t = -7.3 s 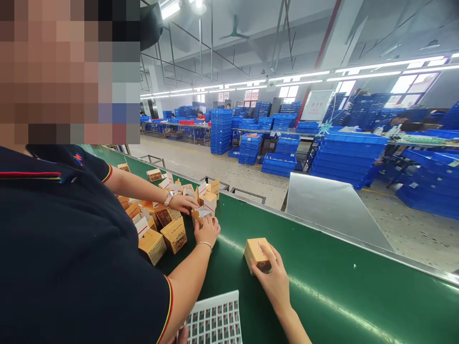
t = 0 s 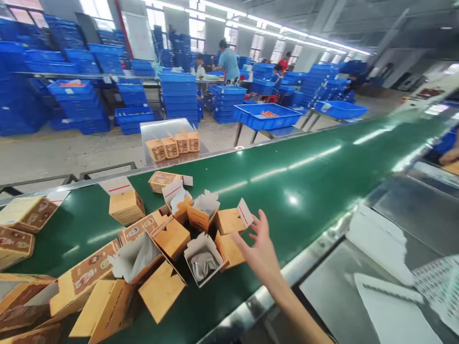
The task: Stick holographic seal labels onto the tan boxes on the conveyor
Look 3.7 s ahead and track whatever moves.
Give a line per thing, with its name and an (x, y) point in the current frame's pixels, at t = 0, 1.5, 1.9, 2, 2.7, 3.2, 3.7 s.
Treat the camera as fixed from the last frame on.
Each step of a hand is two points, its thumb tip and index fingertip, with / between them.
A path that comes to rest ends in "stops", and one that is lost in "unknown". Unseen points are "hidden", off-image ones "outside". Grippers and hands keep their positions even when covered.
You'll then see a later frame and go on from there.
tan box: (231, 248) (281, 244) (352, 285) (384, 303) stops
right hand: (234, 230)/(258, 207) (291, 276)/(303, 245) unknown

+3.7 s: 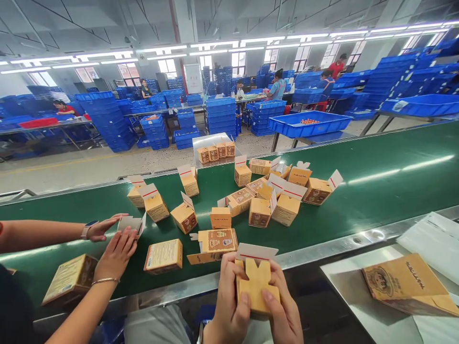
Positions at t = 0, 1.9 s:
tan box: (256, 284) (404, 148)
right hand: (266, 287)/(253, 268) (394, 160)/(402, 150)

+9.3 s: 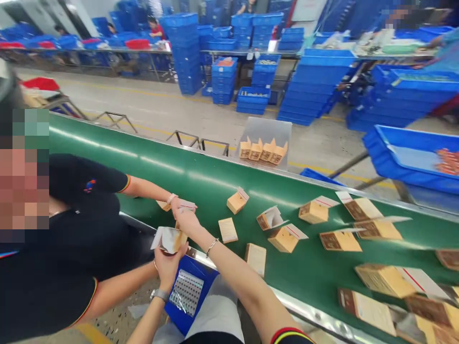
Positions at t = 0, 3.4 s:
left hand: (186, 241)/(168, 235) (405, 208)/(393, 207)

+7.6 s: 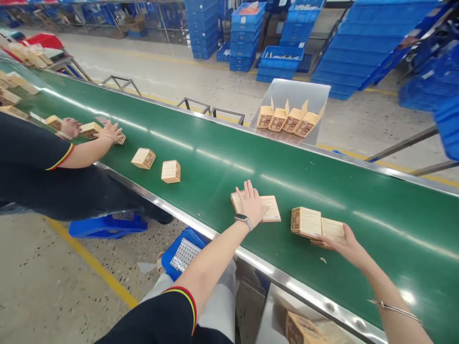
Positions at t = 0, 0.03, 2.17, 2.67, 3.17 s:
tan box: (270, 208) (266, 208) (161, 170) stops
tan box: (239, 202) (236, 202) (154, 168) stops
tan box: (171, 172) (171, 172) (162, 168) (173, 170) (173, 170)
tan box: (143, 159) (143, 159) (143, 159) (151, 167) (169, 171)
left hand: (269, 206)/(257, 188) (266, 205)/(255, 187) (176, 172)/(177, 160) (163, 174)/(165, 169) (178, 170)/(174, 163)

